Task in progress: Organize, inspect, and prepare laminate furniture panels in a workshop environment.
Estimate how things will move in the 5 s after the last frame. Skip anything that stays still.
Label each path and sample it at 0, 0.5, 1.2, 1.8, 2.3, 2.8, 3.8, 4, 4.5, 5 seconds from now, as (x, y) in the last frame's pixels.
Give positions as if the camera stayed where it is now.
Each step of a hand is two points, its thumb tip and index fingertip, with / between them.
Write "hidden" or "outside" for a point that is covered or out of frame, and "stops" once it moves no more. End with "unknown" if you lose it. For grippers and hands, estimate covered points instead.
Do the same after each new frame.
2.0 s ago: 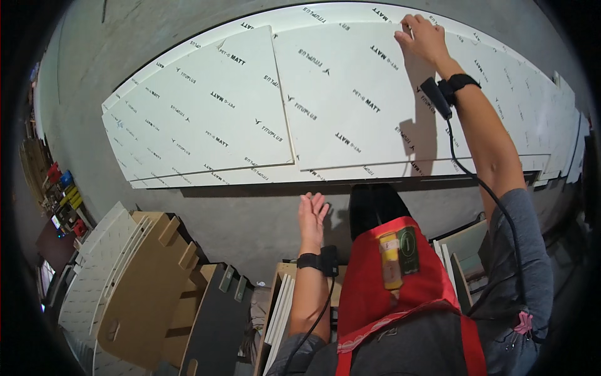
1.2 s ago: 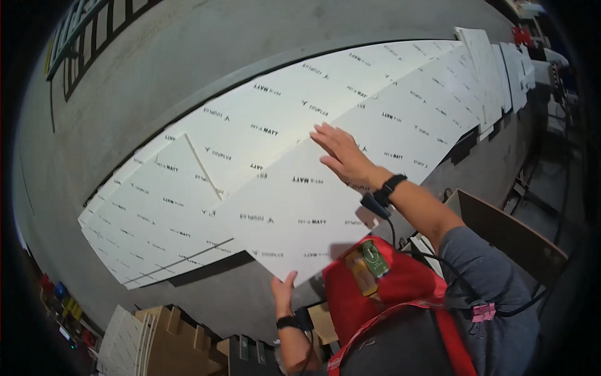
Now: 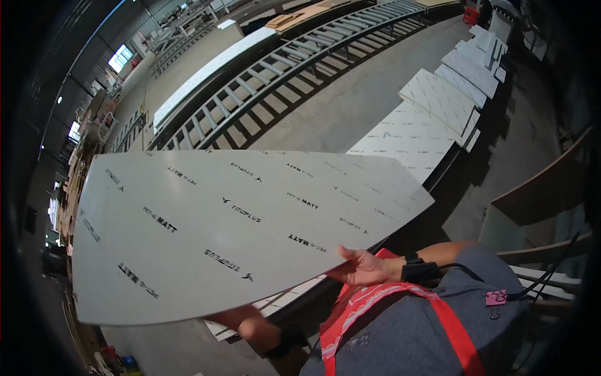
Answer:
long white laminate panel: (272, 221) (259, 189) (297, 105) (317, 107) outside outside hidden hidden hidden hidden
left hand: (236, 298)/(206, 287) (260, 253)/(235, 235) (376, 141)/(358, 129) (425, 241)/(400, 251) unknown
right hand: (342, 247)/(323, 250) (331, 241)/(308, 248) (372, 54)/(354, 59) (359, 64)/(348, 51) (303, 200)/(280, 170) (311, 368)/(299, 370) outside unknown

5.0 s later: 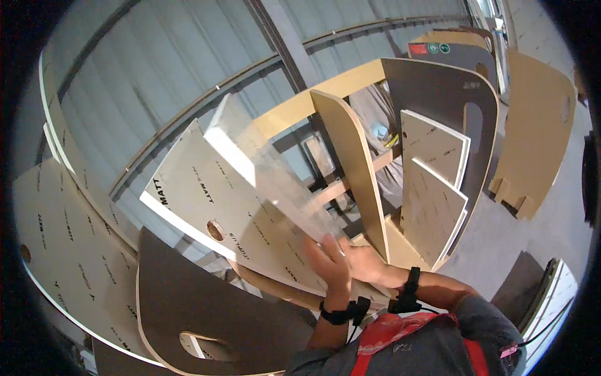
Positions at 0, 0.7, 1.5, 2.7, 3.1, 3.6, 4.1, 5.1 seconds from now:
long white laminate panel: (282, 188) (333, 237) hidden hidden hidden hidden hidden (390, 252)
short white laminate panel: hidden hidden hidden hidden hidden (537, 334) hidden (520, 325)
left hand: (328, 235)/(310, 227) (339, 271)/(311, 264) (509, 341)/(513, 340) (518, 345)/(513, 349) (512, 352)/(503, 354) (505, 343)/(494, 349) (510, 336)/(501, 342) (495, 313)/(494, 316)
right hand: (341, 262)/(344, 245) (482, 303)/(481, 297) outside unknown

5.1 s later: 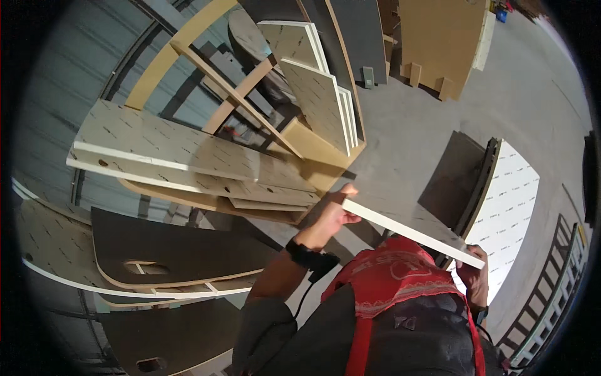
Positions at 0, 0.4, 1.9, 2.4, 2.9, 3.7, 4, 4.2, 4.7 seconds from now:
short white laminate panel: (404, 211) (338, 172) (223, 124) (209, 133) (205, 140) hidden hidden hidden hidden
left hand: (354, 191)/(357, 196) (274, 147)/(278, 154) (251, 183)/(252, 179) (253, 194)/(256, 191) (268, 181)/(273, 184) (306, 194)/(317, 189) (343, 228)/(355, 224) (355, 257)/(367, 255) (380, 299)/(390, 302)
right hand: (472, 249)/(470, 251) (409, 199)/(397, 206) (238, 130)/(237, 132) (240, 140)/(231, 143) (231, 148)/(227, 158) (370, 260)/(367, 255) (374, 288)/(374, 283) (370, 332)/(373, 328) (332, 326)/(334, 325)

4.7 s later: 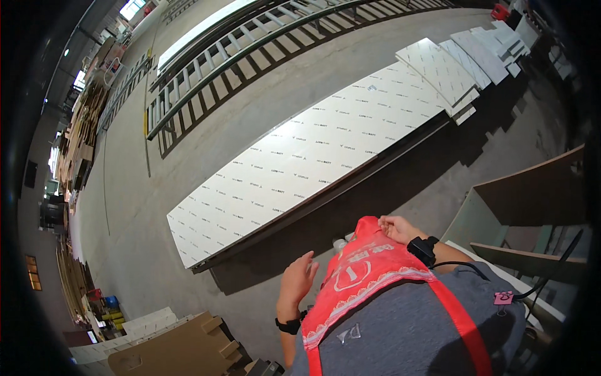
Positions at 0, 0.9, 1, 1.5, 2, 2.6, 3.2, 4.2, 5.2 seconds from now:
left hand: (317, 265)/(311, 255) (309, 280)/(305, 275) (315, 278)/(312, 275) (319, 285)/(319, 281) (316, 290)/(313, 283) (327, 288)/(326, 280) (326, 273)/(324, 265) (442, 167)/(437, 166) (473, 97)/(468, 98)
right hand: (385, 217)/(382, 218) (358, 210)/(360, 213) (359, 210)/(361, 213) (352, 213)/(355, 214) (358, 215)/(355, 217) (379, 221)/(375, 224) (394, 223)/(390, 226) (472, 187)/(471, 185) (493, 110)/(491, 109)

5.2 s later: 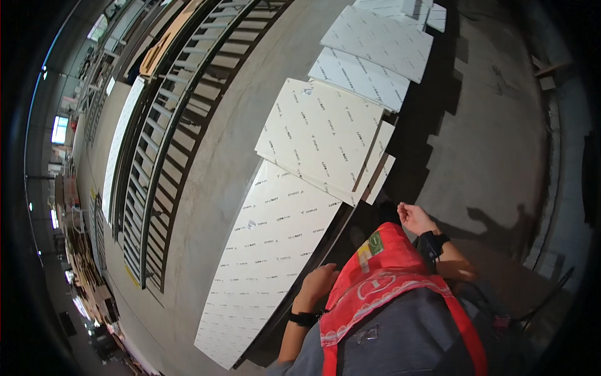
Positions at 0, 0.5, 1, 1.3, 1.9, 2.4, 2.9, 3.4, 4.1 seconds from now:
wide cream laminate panel with sticker: (321, 133) (321, 133) (319, 141) (319, 137) (335, 164) (369, 170) (372, 188) (360, 206) (367, 240)
left hand: (338, 274)/(335, 268) (359, 243)/(355, 241) (359, 235)/(354, 236) (361, 240)/(356, 240) (324, 235)/(310, 240) (361, 222)/(365, 218) (376, 250)/(381, 237) (421, 241)/(411, 234) (430, 263)/(422, 267)
right hand: (405, 205)/(403, 203) (381, 134)/(380, 136) (375, 118)/(377, 122) (375, 113)/(377, 117) (408, 169)/(406, 170) (449, 140)/(445, 144) (397, 134)/(390, 138) (337, 159)/(338, 164) (332, 214)/(337, 220)

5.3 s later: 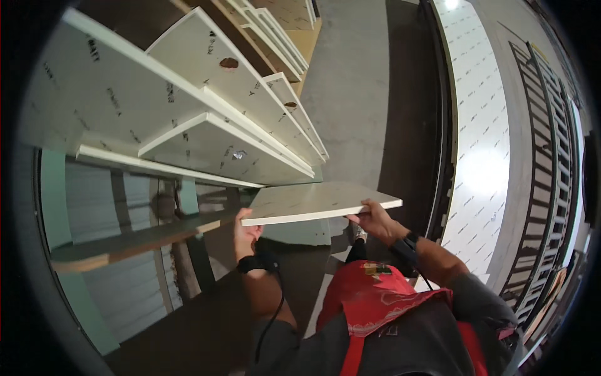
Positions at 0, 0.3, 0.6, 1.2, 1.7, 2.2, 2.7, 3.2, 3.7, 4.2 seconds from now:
wide cream laminate panel with sticker: (315, 200) (285, 192) (285, 192) (312, 176) stops
wide cream laminate panel with sticker: (434, 293) (434, 293) (434, 293) (434, 293) (434, 293) (434, 293) (426, 286) (423, 306) (433, 316) (442, 321)
left hand: (246, 209)/(251, 210) (240, 200)/(244, 197) (278, 195)/(284, 194) (313, 177)/(314, 177) (406, 281)/(404, 281) (420, 269)/(416, 258) (418, 277)/(412, 270) (434, 306)/(427, 305) (469, 319)/(461, 321) (494, 328)/(485, 331)
right hand: (362, 200)/(350, 202) (313, 185)/(304, 188) (321, 195)/(312, 198) (433, 280)/(428, 275) (412, 323)/(409, 319) (390, 335)/(389, 333) (400, 329)/(394, 327) (413, 357)/(404, 355) (431, 369)/(418, 372) (466, 363)/(453, 371)

